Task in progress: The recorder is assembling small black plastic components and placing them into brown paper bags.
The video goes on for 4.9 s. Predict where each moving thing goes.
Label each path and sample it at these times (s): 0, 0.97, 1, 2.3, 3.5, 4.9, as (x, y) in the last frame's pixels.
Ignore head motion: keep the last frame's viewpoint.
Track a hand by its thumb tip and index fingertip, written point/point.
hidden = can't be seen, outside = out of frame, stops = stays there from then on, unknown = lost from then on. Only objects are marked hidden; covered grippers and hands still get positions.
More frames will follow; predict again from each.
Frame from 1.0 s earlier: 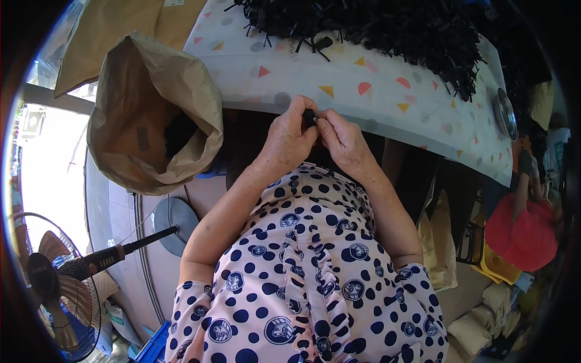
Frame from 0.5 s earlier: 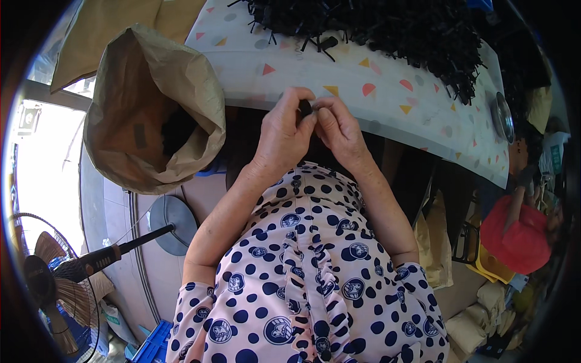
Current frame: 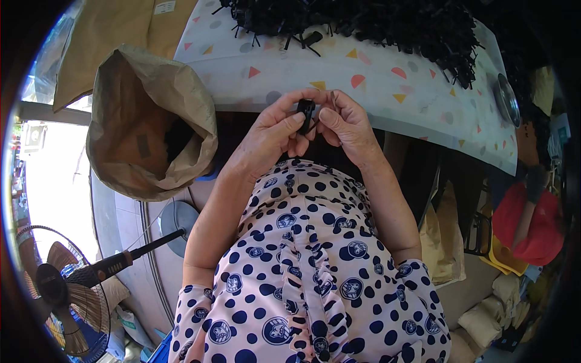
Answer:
small black plastic component: (305, 115) (297, 106) (296, 107) hidden hidden hidden
small black plastic component: (312, 39) (312, 39) (312, 39) (326, 95) (300, 109) (303, 118)
left hand: (303, 114)/(315, 95) (297, 117)/(300, 92) (296, 118)/(299, 93) (311, 91)/(322, 85) (292, 115)/(299, 97) (309, 129)/(309, 111)
right hand: (324, 104)/(317, 103) (306, 106)/(294, 102) (305, 107)/(293, 103) (326, 117)/(325, 108) (303, 107)/(294, 107) (319, 119)/(309, 125)

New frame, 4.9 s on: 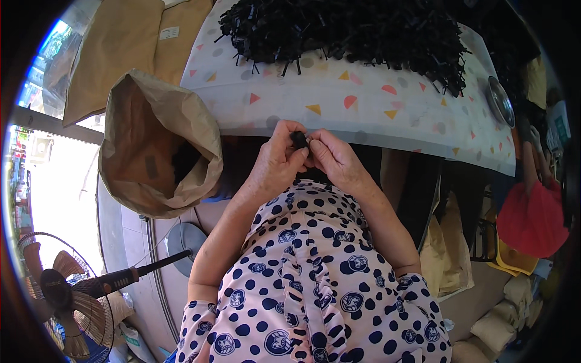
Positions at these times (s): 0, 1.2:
left hand: (305, 151)/(304, 134) (177, 155)/(170, 142)
right hand: (313, 141)/(305, 147) (356, 50)/(356, 45)

